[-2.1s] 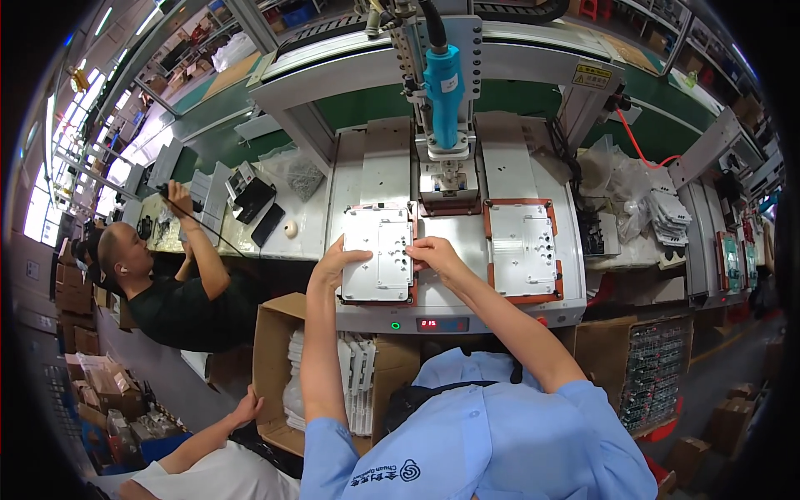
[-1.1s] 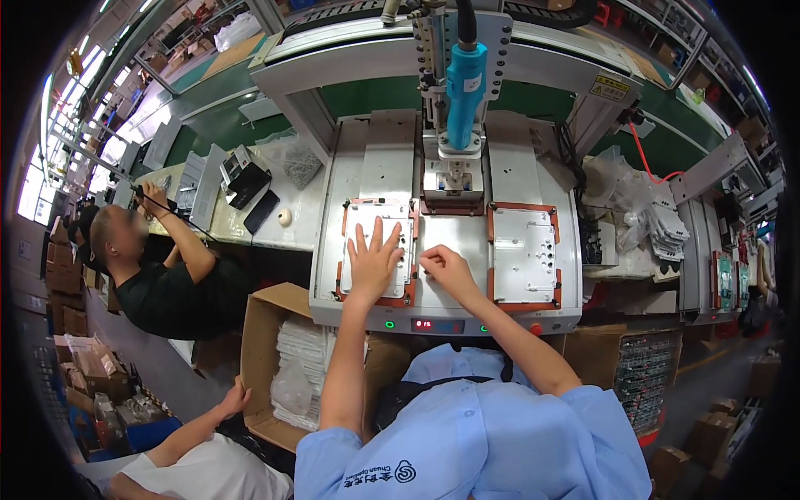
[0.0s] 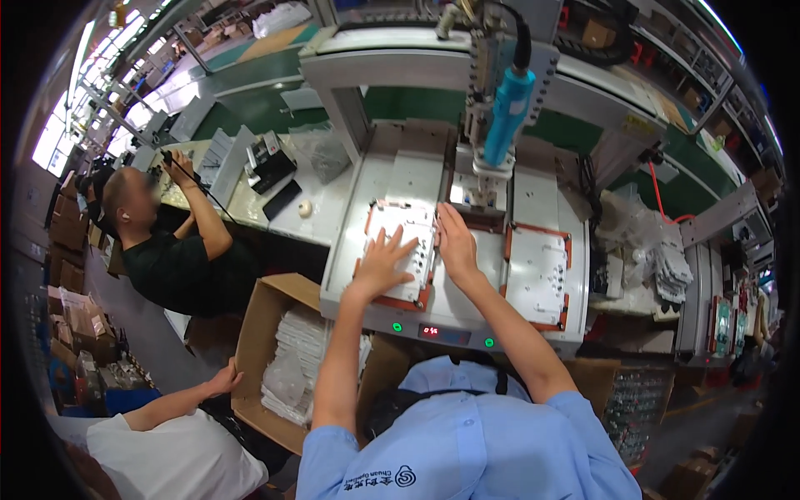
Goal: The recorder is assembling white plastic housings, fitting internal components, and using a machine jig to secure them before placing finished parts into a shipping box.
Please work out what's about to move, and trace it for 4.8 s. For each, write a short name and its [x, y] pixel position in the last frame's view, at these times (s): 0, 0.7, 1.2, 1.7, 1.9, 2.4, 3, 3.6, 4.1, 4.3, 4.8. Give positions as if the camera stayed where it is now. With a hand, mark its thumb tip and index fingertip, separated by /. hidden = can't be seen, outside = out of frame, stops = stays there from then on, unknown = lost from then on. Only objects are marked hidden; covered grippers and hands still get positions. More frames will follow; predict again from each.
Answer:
left hand: [410, 280]/[417, 240] [422, 272]/[423, 236] [421, 274]/[426, 225] [422, 281]/[420, 219] [421, 282]/[421, 218] [420, 283]/[426, 220] [424, 277]/[419, 229] [392, 274]/[387, 249] [353, 293]/[347, 282] [355, 293]/[348, 281] [352, 305]/[338, 289]
right hand: [441, 225]/[439, 211] [440, 214]/[437, 205] [447, 218]/[436, 206] [446, 220]/[436, 215] [446, 221]/[438, 217] [439, 215]/[443, 215] [391, 207]/[398, 203] [388, 215]/[388, 202] [432, 360]/[417, 345] [409, 351]/[400, 329] [399, 352]/[396, 332]

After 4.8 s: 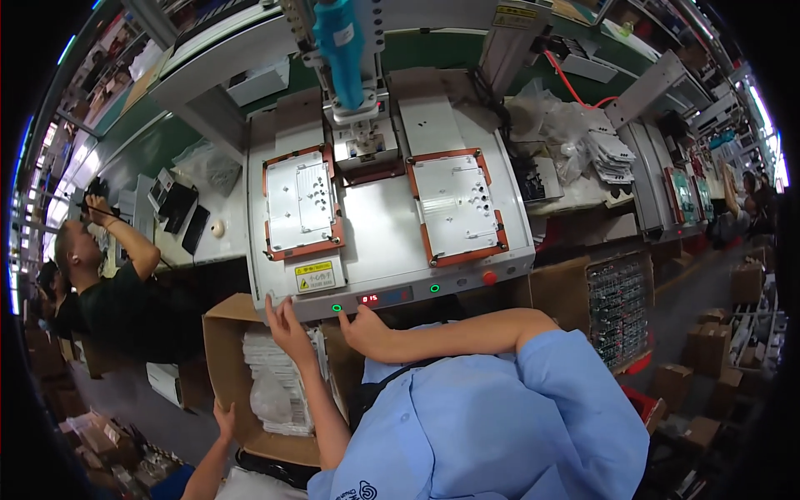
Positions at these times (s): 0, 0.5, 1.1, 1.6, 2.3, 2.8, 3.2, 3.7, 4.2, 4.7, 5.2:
white plastic housing: [455, 205] [455, 205] [455, 205] [455, 205] [455, 205] [455, 205] [455, 205] [448, 203] [452, 192] [520, 199] [619, 152]
left hand: [286, 307]/[268, 297] [287, 335]/[281, 327] [425, 234]/[411, 219] [431, 263]/[417, 235] [435, 262]/[422, 234] [438, 261]/[422, 233] [428, 259]/[416, 233] [418, 226]/[407, 213] [415, 220]/[404, 207] [473, 223]/[466, 199] [465, 230]/[462, 222]
right hand: [354, 333]/[342, 314] [481, 235]/[479, 232] [474, 213]/[486, 199] [465, 158]/[467, 151] [415, 184]/[413, 164] [503, 243]/[505, 218] [492, 239]/[497, 219] [464, 215]/[476, 207] [476, 207]/[489, 192] [544, 204]/[538, 200] [624, 158]/[624, 162]

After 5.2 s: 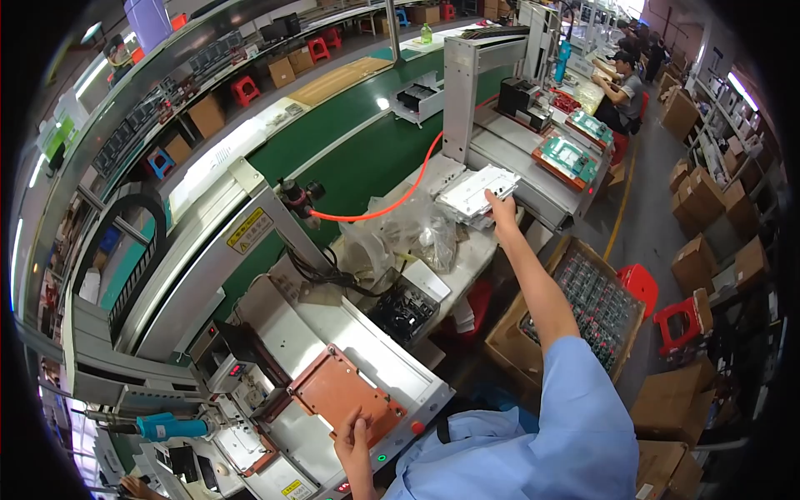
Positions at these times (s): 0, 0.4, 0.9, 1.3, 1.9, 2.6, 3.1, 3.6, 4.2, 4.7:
white plastic housing: hidden hidden hidden hidden hidden hidden hidden hidden outside [317, 482]
left hand: [360, 420]/[360, 408] [358, 419]/[355, 409] [364, 414]/[360, 404] [366, 424]/[364, 413] [322, 490]/[319, 482] outside outside outside outside/[293, 499] [308, 465]/[329, 452]
right hand: [487, 190]/[491, 191] [474, 179]/[481, 182] [475, 184]/[492, 191] [483, 202]/[490, 194] [392, 354]/[394, 353] [364, 397]/[365, 394] [377, 365]/[378, 361] [403, 291]/[408, 286] [400, 282]/[408, 275] outside/[320, 497]

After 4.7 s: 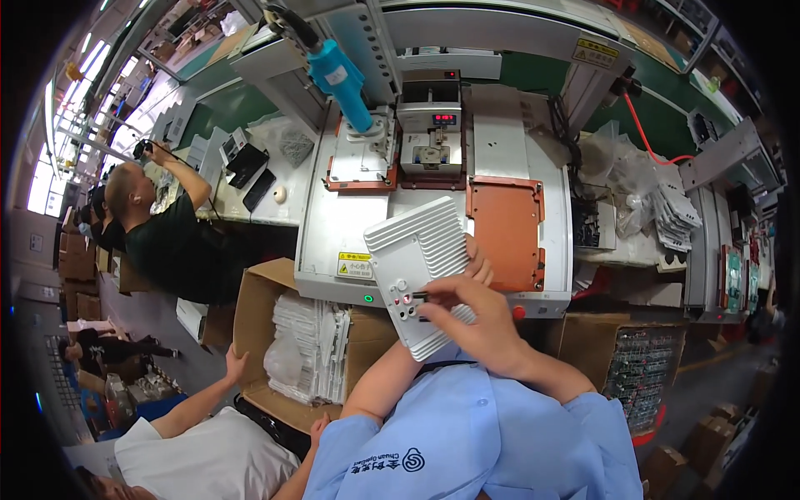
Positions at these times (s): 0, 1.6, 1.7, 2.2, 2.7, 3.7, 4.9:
white plastic housing: [424, 272] [421, 292] [418, 294] [427, 289] [425, 284] [425, 289] [379, 336]
small black insert: [414, 301] [389, 319] [386, 319] [392, 312] [391, 307] [397, 309] [364, 367]
white rectangular cover plate: [606, 226] [598, 225] [598, 224] [598, 227] [602, 223] [630, 215] [442, 315]
left hand: [442, 249]/[471, 257] [431, 263]/[450, 273] [431, 264]/[448, 274] [438, 259]/[454, 270] [438, 253]/[455, 265] [450, 259]/[466, 268] [394, 300]/[415, 297]
right hand: [432, 310]/[435, 288] [594, 234]/[605, 236] [597, 231]/[607, 234] [603, 230]/[606, 235] [613, 229]/[611, 230] [641, 229]/[638, 222] [442, 331]/[441, 294]

